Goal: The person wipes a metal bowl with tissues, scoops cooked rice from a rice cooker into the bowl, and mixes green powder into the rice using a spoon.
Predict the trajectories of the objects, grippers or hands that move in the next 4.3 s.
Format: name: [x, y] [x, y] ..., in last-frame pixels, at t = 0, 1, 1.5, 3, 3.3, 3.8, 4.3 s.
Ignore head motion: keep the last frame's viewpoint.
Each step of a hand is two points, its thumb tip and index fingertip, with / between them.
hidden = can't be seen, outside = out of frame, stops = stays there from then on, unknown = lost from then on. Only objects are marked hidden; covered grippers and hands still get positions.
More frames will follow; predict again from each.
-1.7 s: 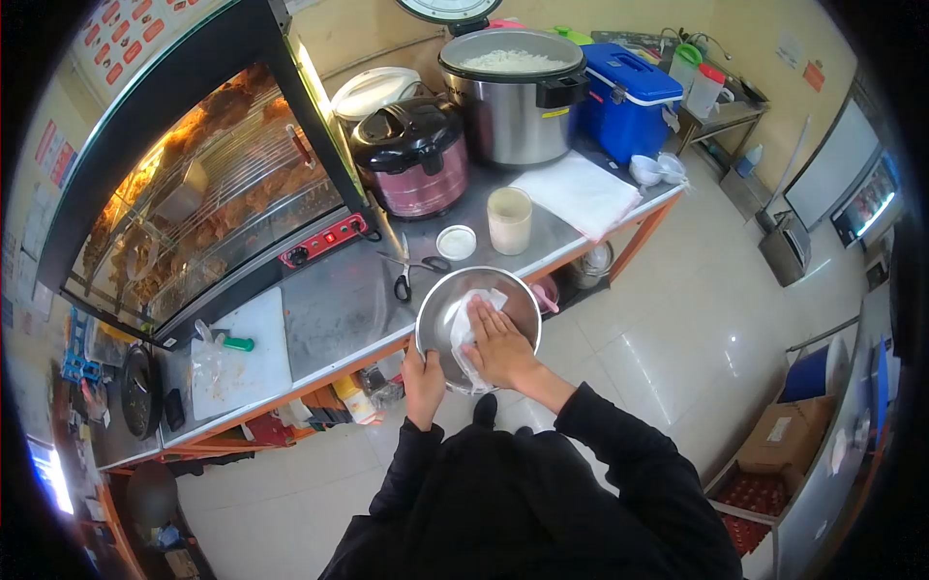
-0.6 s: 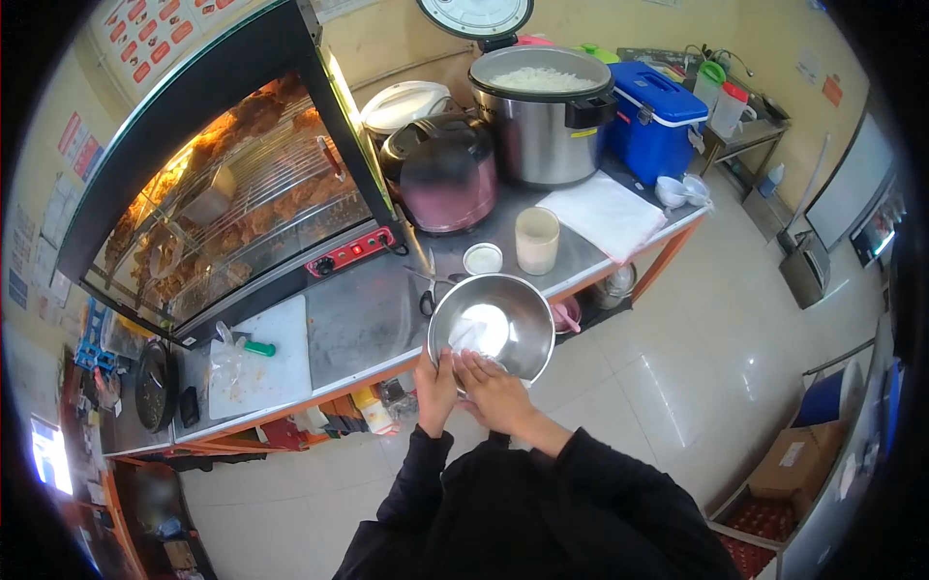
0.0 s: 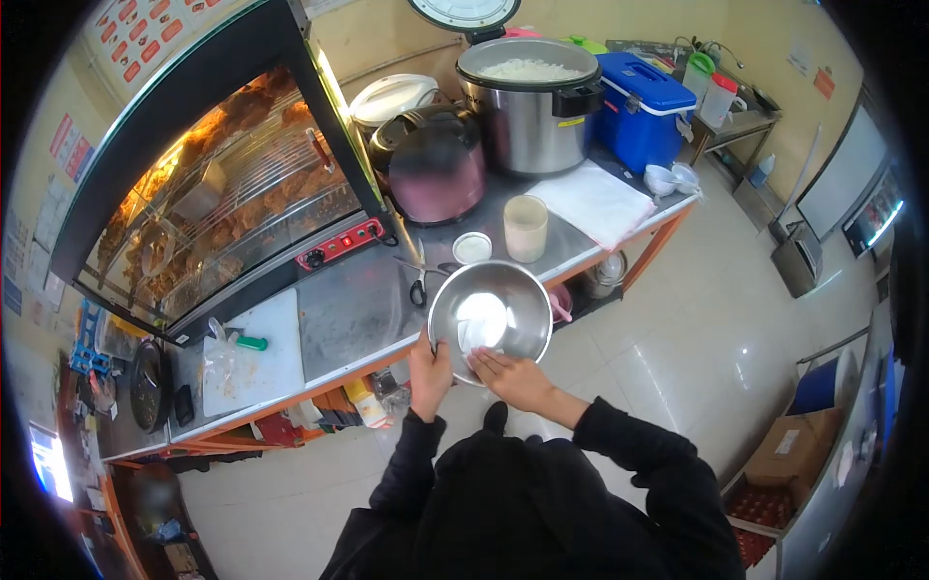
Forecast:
stainless steel mixing bowl: [489, 322] [507, 322] [502, 324] [512, 371] [515, 371] [515, 361] [514, 354]
white tissue wad: [476, 338] [487, 338] [487, 345] [492, 369] [487, 378] [487, 377] [490, 350]
left hand: [440, 343]/[437, 323] [462, 354]/[455, 330] [458, 357]/[452, 331] [459, 373]/[469, 345] [462, 376]/[471, 348] [465, 366]/[469, 346] [463, 369]/[462, 340]
right hand: [489, 380]/[479, 361] [498, 380]/[488, 361] [499, 383]/[489, 363] [502, 379]/[497, 366] [497, 389]/[485, 380] [496, 385]/[487, 375] [497, 361]/[482, 350]

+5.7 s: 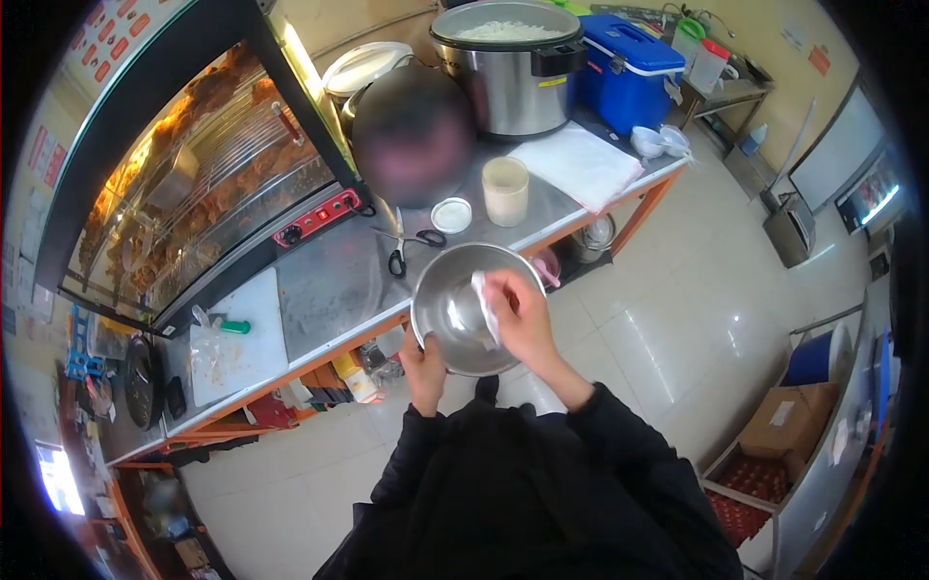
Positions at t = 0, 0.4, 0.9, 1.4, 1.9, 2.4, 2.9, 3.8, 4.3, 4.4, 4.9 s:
stainless steel mixing bowl: [478, 309] [492, 310] [486, 315] [486, 326] [451, 293] [400, 293] [348, 289] [524, 152] [512, 167] [510, 159] [510, 159]
white tissue wad: [486, 304] [445, 330] [479, 289] [521, 239] [526, 272] [474, 337] [493, 196] hidden hidden hidden [598, 80]
left hand: [432, 337]/[428, 314] [438, 347]/[448, 326] [435, 344]/[438, 331] [436, 350]/[431, 322] [410, 336]/[403, 315] [396, 338]/[386, 326] [337, 332]/[334, 320] [492, 185]/[494, 181] [505, 204]/[491, 221] [512, 221]/[496, 246] [531, 310]/[522, 304]
right hand: [483, 294]/[481, 288] [439, 331]/[437, 325] [484, 389]/[478, 384] [527, 266]/[508, 235] [513, 269]/[524, 272] [470, 347]/[474, 345] [481, 212]/[504, 193] [527, 253]/[510, 233] [648, 142]/[647, 153] [634, 137]/[639, 152] [607, 134]/[607, 116]

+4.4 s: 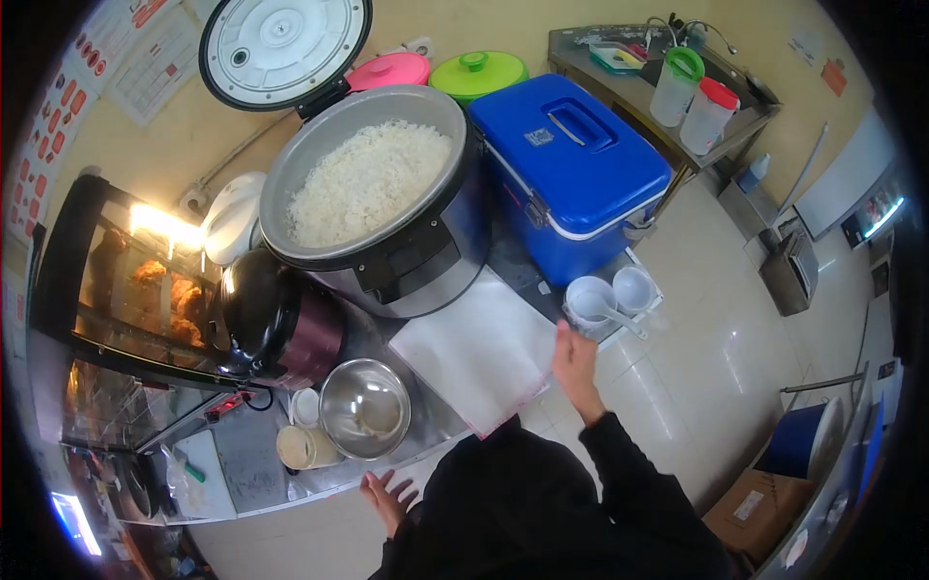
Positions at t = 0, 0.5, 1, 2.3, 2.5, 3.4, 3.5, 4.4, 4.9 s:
small white plastic bowl: [589, 302] [589, 302] [589, 302] [326, 403] [305, 399] [248, 319] [232, 290] [293, 182] [235, 241]
white plastic rice paddle: [605, 310] [605, 310] [599, 306] [366, 153] [368, 165] [383, 223] [385, 220] [295, 146] [328, 162]
left hand: [368, 472]/[368, 472] [424, 499]/[419, 487] [363, 483]/[354, 474] [378, 420]/[278, 402] [345, 405]/[265, 410] [285, 319]/[207, 331] [271, 293]/[194, 291] [313, 192]/[262, 168] [272, 240]/[199, 232]
right hand: [554, 331]/[560, 350] [509, 334]/[512, 305] [608, 332]/[612, 310] [377, 133]/[363, 135] [376, 149]/[372, 151] [390, 204]/[386, 217] [392, 208]/[389, 218] [302, 123]/[293, 123] [344, 154]/[329, 157]

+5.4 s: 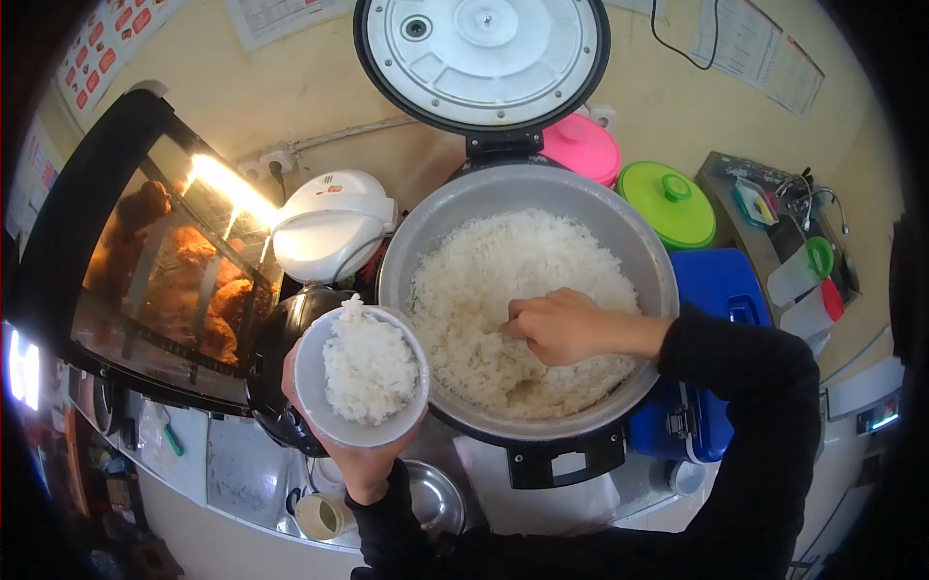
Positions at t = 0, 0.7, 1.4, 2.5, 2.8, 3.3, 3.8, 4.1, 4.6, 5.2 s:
small white plastic bowl: [361, 376] [409, 322] [456, 312] [351, 354] [431, 325] [492, 331] [377, 517] [394, 519] [350, 519] [341, 478]
white plastic rice paddle: [501, 333] [568, 272] [501, 311] [525, 353] [569, 274] [522, 323] [588, 280] [568, 302] [578, 293] [586, 286]
left hand: [424, 402]/[299, 345] [457, 365]/[359, 281] [497, 353]/[406, 275] [406, 390]/[301, 323] [474, 368]/[381, 288] [538, 367]/[448, 287] outside/[320, 462] [403, 540]/[386, 494] [404, 560]/[299, 488] [396, 535]/[273, 443]
right hand: [538, 343]/[513, 341] [615, 283]/[587, 285] [600, 356]/[544, 307] [555, 337]/[524, 340] [615, 291]/[578, 267] [595, 381]/[548, 337] [642, 325]/[613, 270] [626, 318]/[587, 293] [554, 232]/[538, 228] [625, 313]/[626, 307]

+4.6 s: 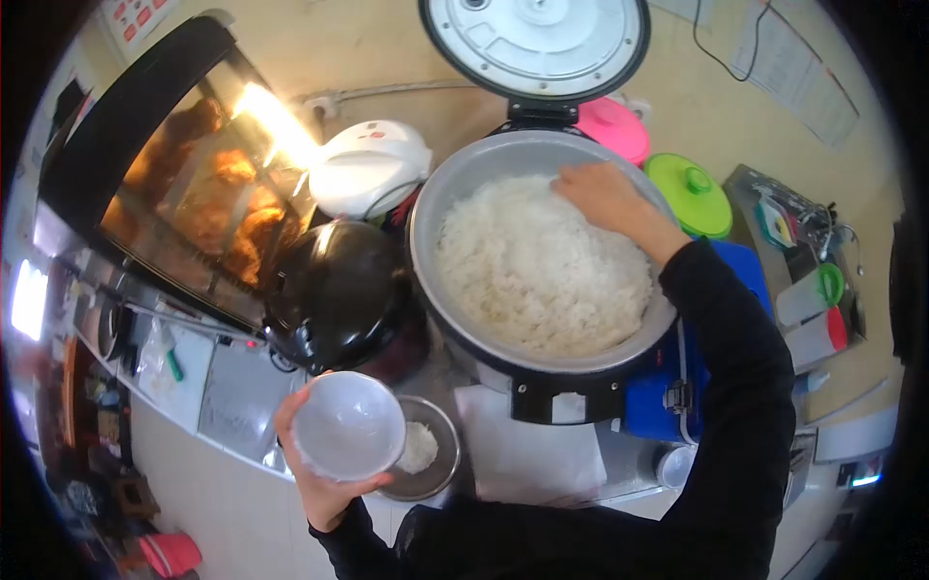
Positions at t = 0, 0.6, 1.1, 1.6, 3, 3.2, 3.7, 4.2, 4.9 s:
small white plastic bowl: [348, 426] [349, 380] [362, 313] [440, 228] [362, 256] [367, 252] [486, 221] [513, 232] [352, 431]
white plastic rice paddle: [595, 246] [603, 246] [536, 308] [553, 211] [514, 296] [526, 306] [583, 169] [555, 226] [624, 272]
left hand: [394, 478]/[303, 389] [394, 440]/[288, 338] [422, 379]/[304, 270] [463, 278]/[418, 163] [415, 298]/[312, 212] [416, 293]/[327, 207] [519, 264]/[452, 166] [551, 280]/[479, 177] [403, 482]/[311, 387]
right hand: [579, 195]/[565, 189] [637, 275]/[638, 272] [567, 319]/[576, 327] [606, 221]/[606, 225] [547, 298]/[542, 301] [546, 301]/[538, 311] [634, 201]/[593, 179] [626, 293]/[591, 220] [653, 305]/[642, 257]

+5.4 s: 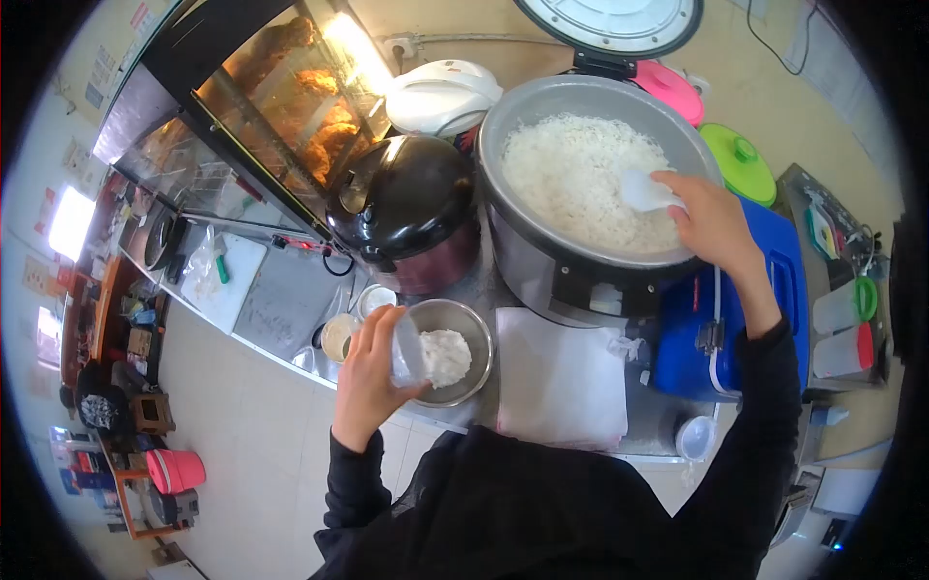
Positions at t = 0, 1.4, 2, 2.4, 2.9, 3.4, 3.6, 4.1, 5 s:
small white plastic bowl: [402, 351] [655, 420] stops
white plastic rice paddle: [649, 191] [414, 360] [428, 354] [424, 368] [434, 373] [438, 376] [445, 378] [433, 410] [441, 410]
translucent jar of green powder: [340, 338] [340, 338] [340, 338] [340, 338] [348, 341] [337, 349] [329, 344] [311, 447] [308, 507]
left hand: [422, 382]/[402, 313] [390, 395]/[385, 395] [391, 384]/[383, 367] [370, 385]/[359, 371] [375, 357]/[330, 324] [359, 363]/[325, 330] [352, 357]/[318, 324] [330, 447]/[293, 423] [322, 507]/[291, 482]
right hand: [674, 204]/[658, 171] [437, 377]/[435, 358] [438, 370]/[443, 361] [440, 386]/[447, 377] [448, 408]/[448, 378] [450, 413]/[447, 387] [447, 414]/[458, 387] [446, 452]/[444, 428] [433, 439]/[446, 422]

